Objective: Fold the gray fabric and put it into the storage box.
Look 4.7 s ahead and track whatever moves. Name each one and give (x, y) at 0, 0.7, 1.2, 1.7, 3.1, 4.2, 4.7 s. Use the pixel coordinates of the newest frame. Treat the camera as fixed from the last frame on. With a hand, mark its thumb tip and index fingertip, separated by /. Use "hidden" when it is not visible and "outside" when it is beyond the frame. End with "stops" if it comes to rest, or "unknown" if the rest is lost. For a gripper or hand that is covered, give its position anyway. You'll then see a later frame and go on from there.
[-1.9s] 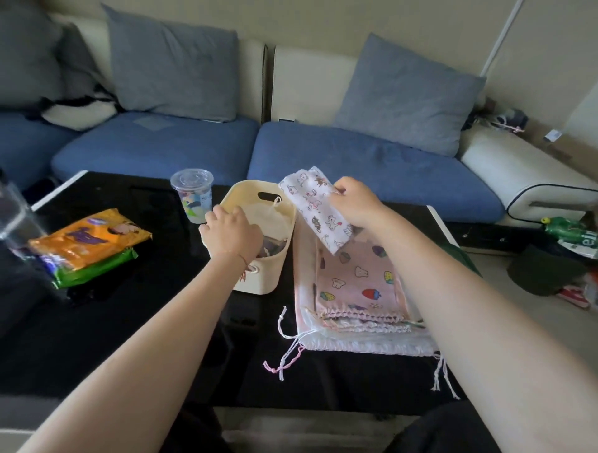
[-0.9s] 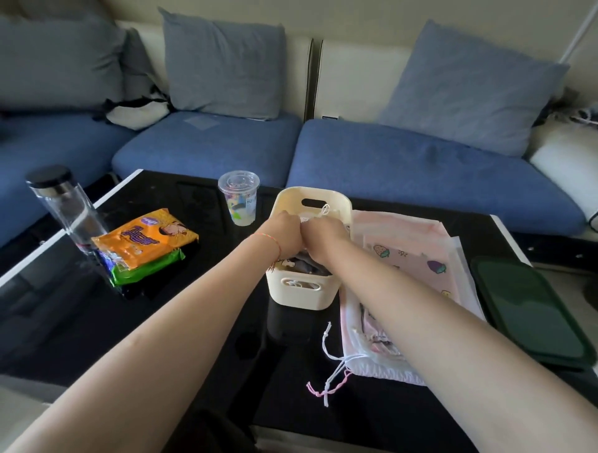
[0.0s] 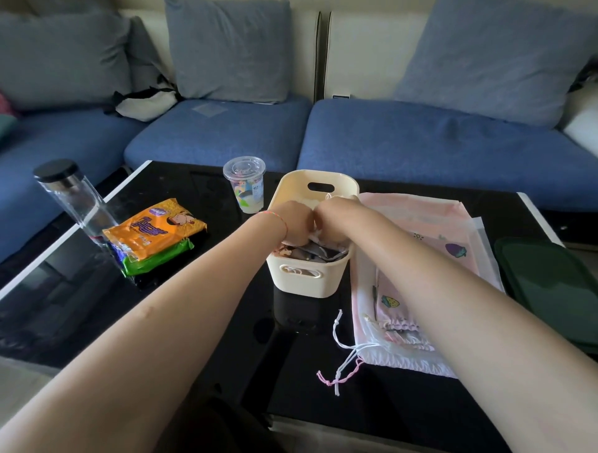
white cartoon-print fabric pouch: (318, 238) (323, 230) (304, 225) stops
pink strawberry-print drawstring bag: (402, 285) (402, 285) (449, 275) (445, 276) (438, 284) (440, 287) (434, 290)
left hand: (307, 231)/(308, 225) (305, 214)/(313, 207) (412, 313)/(400, 308) (399, 304)/(386, 297) (367, 285)/(369, 296) (398, 266)/(394, 282) (391, 266)/(400, 283)
right hand: (320, 234)/(320, 229) (326, 205)/(323, 215) (419, 311)/(419, 307) (411, 303)/(417, 312) (433, 307)/(434, 282) (450, 260)/(444, 264) (442, 263)/(443, 278)

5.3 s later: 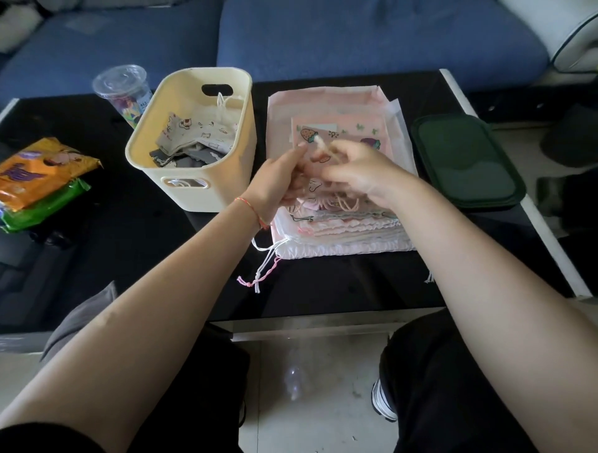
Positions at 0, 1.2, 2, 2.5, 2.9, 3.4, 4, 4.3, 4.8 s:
pink strawberry-print drawstring bag: (327, 173) (334, 167) (338, 170) (326, 172) (322, 184) (327, 185) (340, 153) (339, 148) (330, 167)
left hand: (304, 147)/(307, 173) (291, 156)/(297, 162) (323, 174)/(327, 191) (310, 166)/(312, 183) (303, 160)/(305, 167) (314, 184)/(317, 172) (313, 176)/(312, 172) (318, 174)/(314, 174) (305, 167)/(299, 178)
right hand: (312, 170)/(321, 164) (348, 206)/(349, 187) (319, 142)/(308, 149) (326, 162)/(319, 163) (310, 164)/(315, 174) (332, 164)/(318, 161) (327, 183)/(311, 178) (322, 178)/(318, 178) (333, 146)/(333, 160)

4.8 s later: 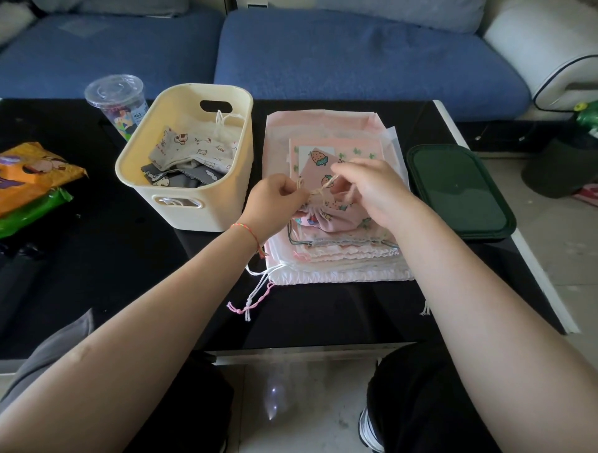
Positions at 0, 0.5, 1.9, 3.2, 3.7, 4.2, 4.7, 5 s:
pink strawberry-print drawstring bag: (329, 192) (327, 188) (333, 181) (331, 190) (340, 177) stops
left hand: (303, 191)/(296, 201) (287, 193)/(282, 199) (307, 188)/(312, 203) (312, 198)/(312, 212) (316, 203)/(313, 216) (310, 202)/(304, 197) (316, 203)/(308, 208) (309, 205)/(305, 208)
right hand: (333, 171)/(332, 186) (347, 184)/(356, 179) (322, 214)/(323, 204) (330, 195)/(307, 174) (322, 214)/(326, 208) (316, 209)/(323, 201) (319, 199)/(317, 197) (321, 201)/(321, 204)

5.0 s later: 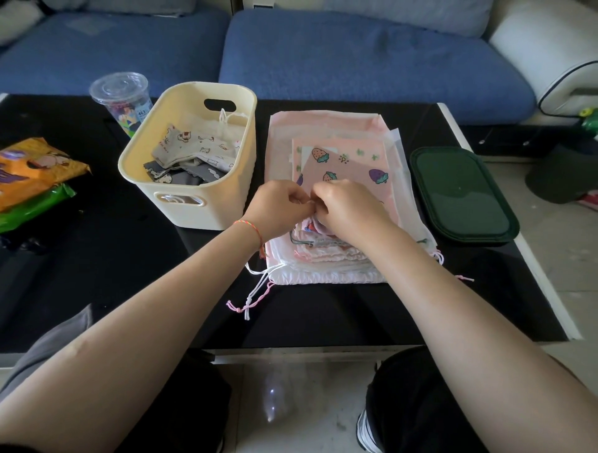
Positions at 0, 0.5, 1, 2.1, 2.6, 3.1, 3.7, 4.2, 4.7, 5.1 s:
pink strawberry-print drawstring bag: (340, 177) (335, 182) (326, 193) (328, 201) (331, 200) (323, 214) (328, 210) (329, 209) (333, 174) (224, 78)
left hand: (311, 205)/(306, 208) (311, 194)/(301, 184) (317, 194)/(310, 193) (296, 203)/(293, 206) (301, 188)/(308, 192) (297, 212)/(302, 200) (301, 198)/(285, 210) (311, 223)/(310, 211) (309, 188)/(315, 170) (148, 130)/(139, 102)
right hand: (323, 201)/(322, 204) (324, 198)/(324, 204) (322, 193)/(322, 200) (340, 190)/(340, 193) (333, 198)/(329, 201) (336, 218)/(343, 194) (349, 199)/(353, 211) (325, 191)/(319, 182) (330, 161)/(331, 160) (240, 81)/(242, 80)

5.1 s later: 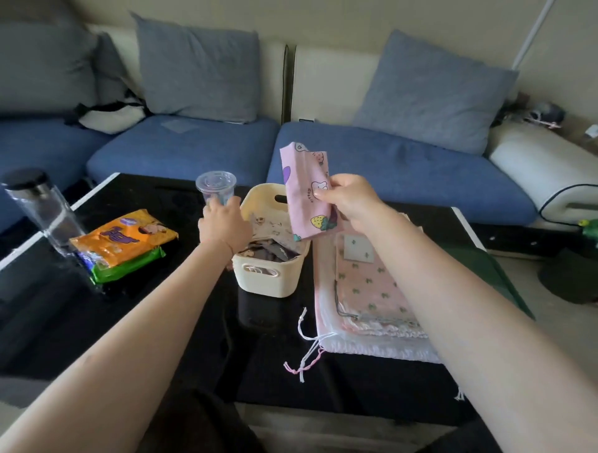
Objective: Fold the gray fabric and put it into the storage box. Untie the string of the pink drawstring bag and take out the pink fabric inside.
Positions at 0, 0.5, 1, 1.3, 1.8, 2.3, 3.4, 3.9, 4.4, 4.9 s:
pink strawberry-print drawstring bag: (307, 191) (265, 184) (280, 213) (279, 219) (277, 216) (281, 216) (290, 227) stops
translucent cactus-print drawstring bag: (371, 278) (371, 278) (371, 278) (371, 278) (371, 278) (371, 278) (376, 264) (377, 261) (381, 265) (373, 268)
left hand: (247, 219)/(242, 199) (237, 204)/(228, 187) (276, 224)/(275, 210) (287, 223)/(288, 231) (274, 239)/(274, 233) (274, 227)/(273, 233) (361, 301)/(348, 298) (342, 278)/(347, 285) (327, 278)/(326, 286) (368, 279)/(368, 290)
right hand: (318, 195)/(319, 194) (297, 213)/(288, 209) (278, 219)/(285, 209) (283, 204)/(282, 219) (284, 236)/(281, 227) (282, 229)/(282, 234) (380, 297)/(378, 300) (431, 300)/(424, 301) (433, 281)/(439, 287) (403, 263)/(406, 276)

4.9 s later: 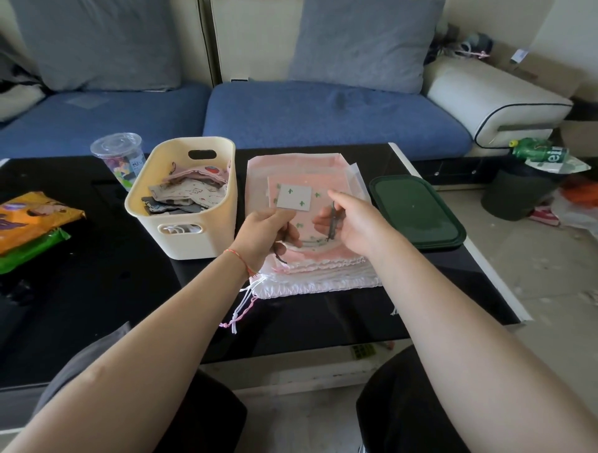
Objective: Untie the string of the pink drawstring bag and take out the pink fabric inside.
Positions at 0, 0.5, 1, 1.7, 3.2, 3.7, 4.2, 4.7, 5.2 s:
translucent cactus-print drawstring bag: (306, 210) (304, 219) (309, 233) (312, 219) (306, 220) stops
left hand: (292, 216)/(292, 227) (274, 222)/(276, 235) (289, 191)/(301, 217) (293, 244)/(284, 255) (292, 217)/(293, 226) (285, 212)/(296, 221) (304, 231)/(304, 242) (305, 218)/(310, 237) (295, 224)/(303, 235)
right hand: (326, 193)/(330, 206) (325, 214)/(336, 221) (289, 216)/(287, 214) (340, 198)/(338, 206) (356, 187)/(348, 187) (312, 247)/(313, 240) (300, 197)/(305, 218) (313, 217)/(296, 216) (332, 213)/(320, 215)

